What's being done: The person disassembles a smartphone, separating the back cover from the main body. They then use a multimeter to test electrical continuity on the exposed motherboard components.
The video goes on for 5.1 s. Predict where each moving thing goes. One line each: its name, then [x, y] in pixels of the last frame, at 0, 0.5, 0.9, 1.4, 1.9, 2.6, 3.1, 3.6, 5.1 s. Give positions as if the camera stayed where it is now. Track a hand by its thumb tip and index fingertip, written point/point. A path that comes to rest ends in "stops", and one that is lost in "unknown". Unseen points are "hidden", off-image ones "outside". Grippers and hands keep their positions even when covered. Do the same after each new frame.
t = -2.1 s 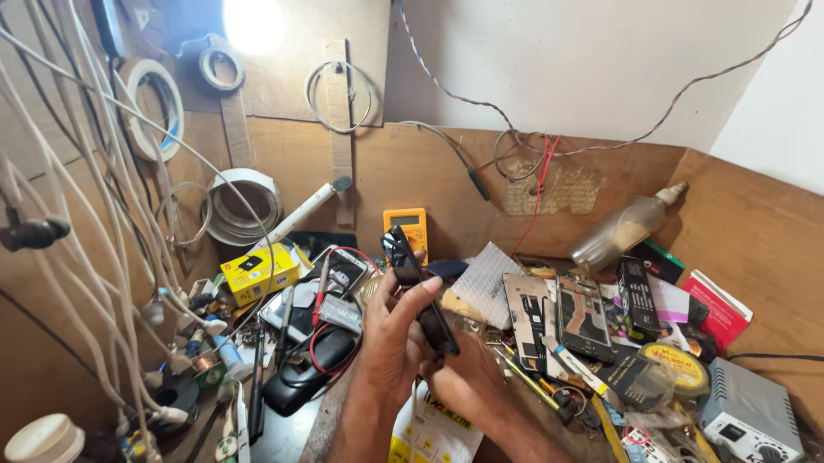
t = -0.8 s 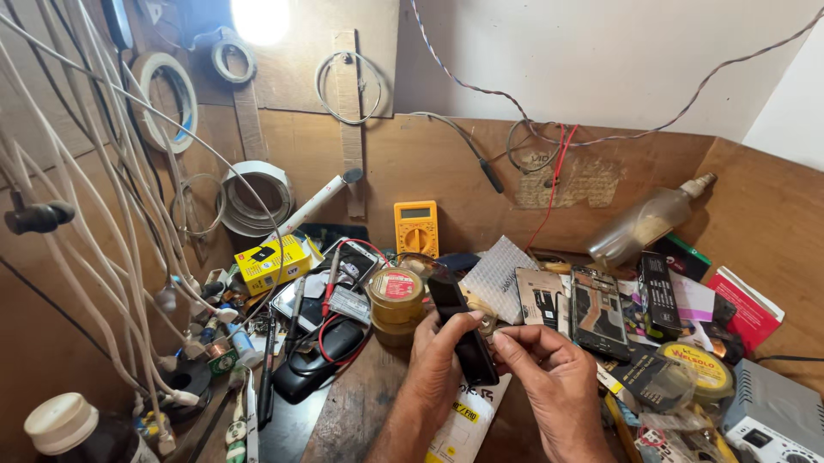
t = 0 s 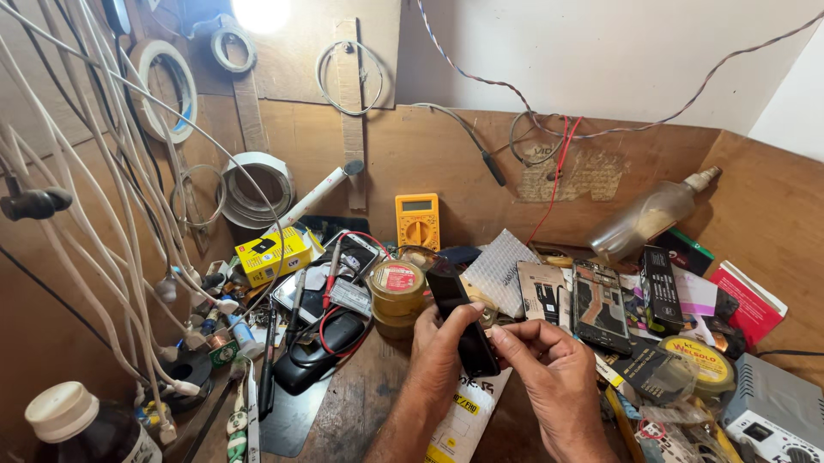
right hand: [500, 335]/[496, 337] [502, 336]/[501, 338] [514, 328]/[521, 324] [505, 334]/[502, 313] [501, 336]/[498, 330] [500, 349]/[500, 337] [501, 354]/[502, 338] [497, 352]/[500, 342] [491, 368]/[494, 357]

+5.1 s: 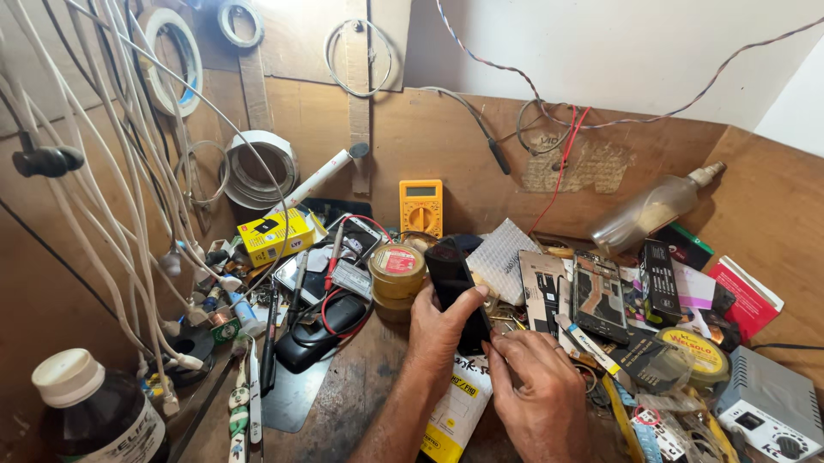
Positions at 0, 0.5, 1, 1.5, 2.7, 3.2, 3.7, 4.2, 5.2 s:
black smartphone: [458, 297] [457, 299] [468, 300] [511, 309] [493, 323] [482, 332] [485, 343] [483, 356] [469, 316]
left hand: [480, 289]/[471, 277] [481, 292]/[469, 280] [496, 299]/[478, 271] [516, 316]/[510, 288] [507, 320]/[510, 307] [493, 308]/[499, 304] [491, 319]/[495, 333] [486, 327]/[490, 344] [474, 353]/[465, 294]
right hand: [493, 352]/[496, 341] [492, 352]/[499, 347] [497, 340]/[508, 334] [539, 319]/[542, 323] [564, 310]/[528, 312] [555, 310]/[527, 321] [555, 310]/[522, 320] [552, 313]/[526, 326] [513, 311]/[479, 327]

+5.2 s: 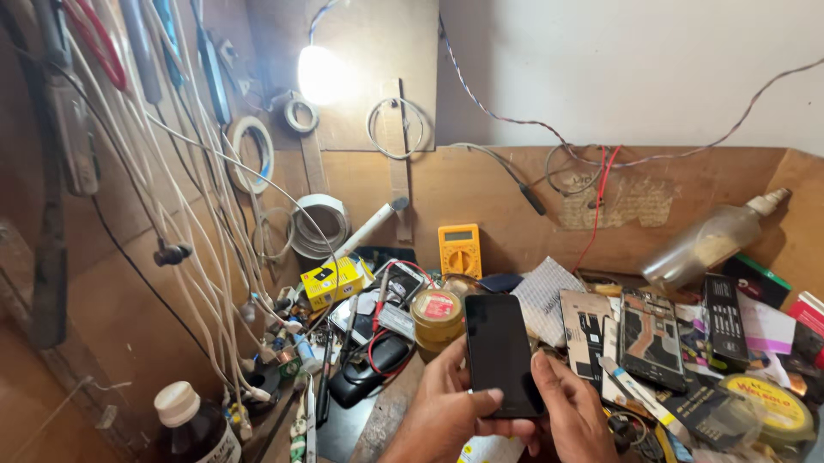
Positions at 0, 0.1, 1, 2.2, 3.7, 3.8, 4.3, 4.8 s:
black smartphone: [500, 355] [500, 352] [374, 310] [397, 304] stops
opened phone with exposed motherboard and cracked screen: [650, 337] [650, 337] [650, 337] [650, 337] [651, 320] [657, 321] [684, 307] [675, 305]
left hand: [498, 393]/[492, 334] [492, 401]/[492, 331] [354, 333]/[359, 314] [476, 348]/[473, 321] [615, 373]/[575, 347] [613, 372]/[574, 346] [593, 362]/[558, 333] [597, 377]/[559, 327]
right hand: [540, 352]/[511, 366] [541, 351]/[513, 365] [541, 351]/[511, 372] [578, 348]/[552, 350] [646, 337]/[690, 331] [659, 336]/[676, 338] [723, 303]/[704, 303] [721, 300]/[669, 304]

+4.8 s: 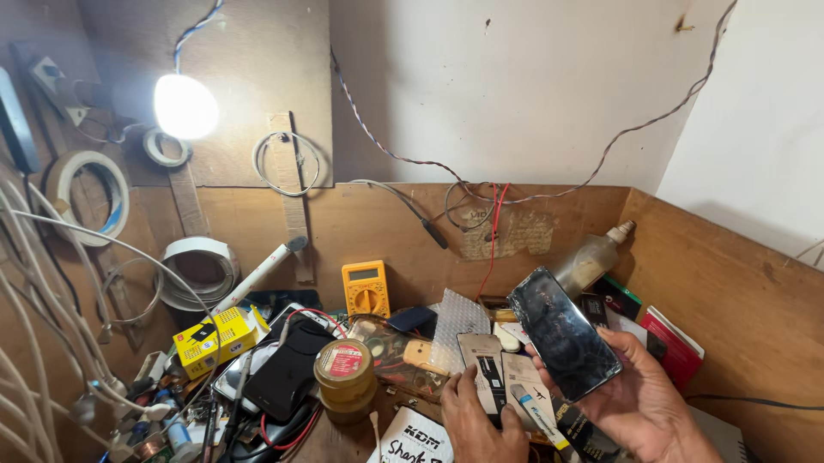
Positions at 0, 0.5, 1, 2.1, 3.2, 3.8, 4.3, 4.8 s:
opened phone with exposed motherboard and cracked screen: [564, 334] [473, 370] [430, 430] [437, 442] outside outside [401, 457] [401, 457]
stacked amber round tubs with red label: [346, 378] [346, 378] [346, 378] [346, 378] [346, 378] [346, 378] [346, 378] [363, 363]
white and yellow flat package: [415, 441] [415, 441] [415, 441] [415, 441] outside [439, 458] stops
white charging cable: [376, 431] [376, 431] hidden [340, 443] [327, 445] outside stops
left hand: [505, 411]/[466, 364] [462, 383]/[462, 370] [403, 427]/[412, 408] outside outside outside [362, 423]/[316, 357] [380, 390]/[344, 317]
right hand: [600, 330]/[560, 333] [492, 406]/[499, 378] [465, 431]/[453, 430] [466, 437]/[459, 447] outside outside [424, 407]/[436, 397] [455, 403]/[463, 389]

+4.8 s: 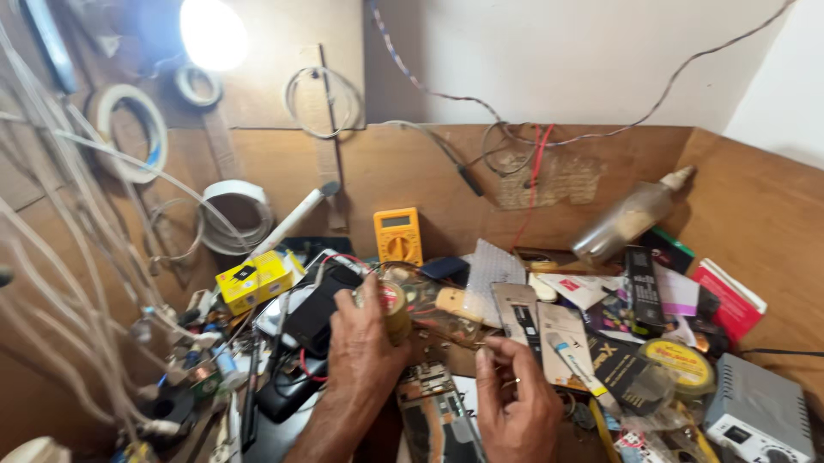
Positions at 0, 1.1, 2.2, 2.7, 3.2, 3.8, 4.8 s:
black smartphone: [321, 306] [321, 306] [321, 306] [321, 306] [334, 295] [335, 297] hidden
stacked amber round tubs with red label: [390, 313] [602, 264] [593, 275] stops
left hand: [407, 339]/[371, 267] [602, 306]/[589, 226] [369, 396]/[351, 413] [375, 412]/[366, 407] [339, 338]/[314, 294] [318, 337]/[307, 312] [522, 289]/[495, 257]
right hand: [484, 353]/[493, 341] [480, 353]/[488, 336] [473, 356]/[481, 348] [471, 348]/[478, 342] [460, 333]/[466, 320] [460, 332]/[465, 322] [549, 297]/[566, 284]

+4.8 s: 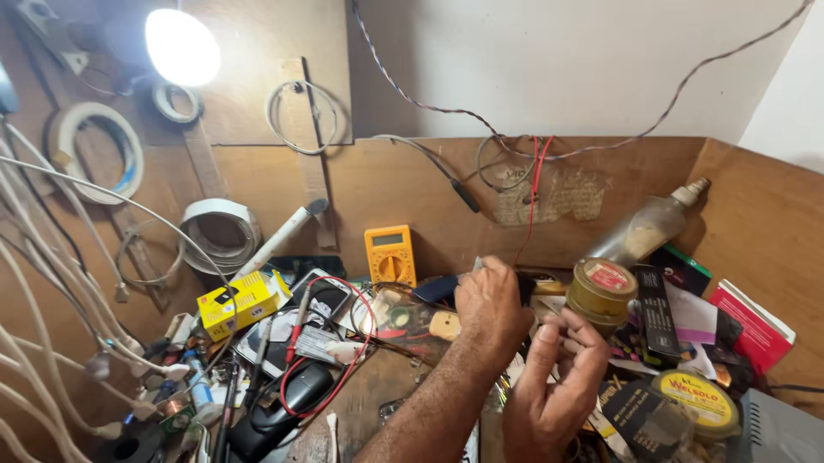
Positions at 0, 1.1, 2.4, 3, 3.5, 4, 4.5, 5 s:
red and black multimeter probes: [297, 329] [297, 329] [302, 318] [408, 368] [409, 361] [437, 341] [436, 334] [441, 330]
left hand: [522, 312]/[492, 276] [272, 328]/[257, 327] [315, 304]/[320, 295] [406, 361]/[413, 366] [394, 322]/[409, 329] [381, 278]/[386, 275] [392, 279]/[393, 271] [396, 261]/[383, 267]
right hand: [547, 328]/[568, 312] [499, 327]/[514, 320] [476, 340]/[480, 340] [425, 356]/[420, 362] [409, 379]/[414, 384] [427, 346]/[425, 356] [428, 343]/[431, 353] [433, 339]/[433, 346]

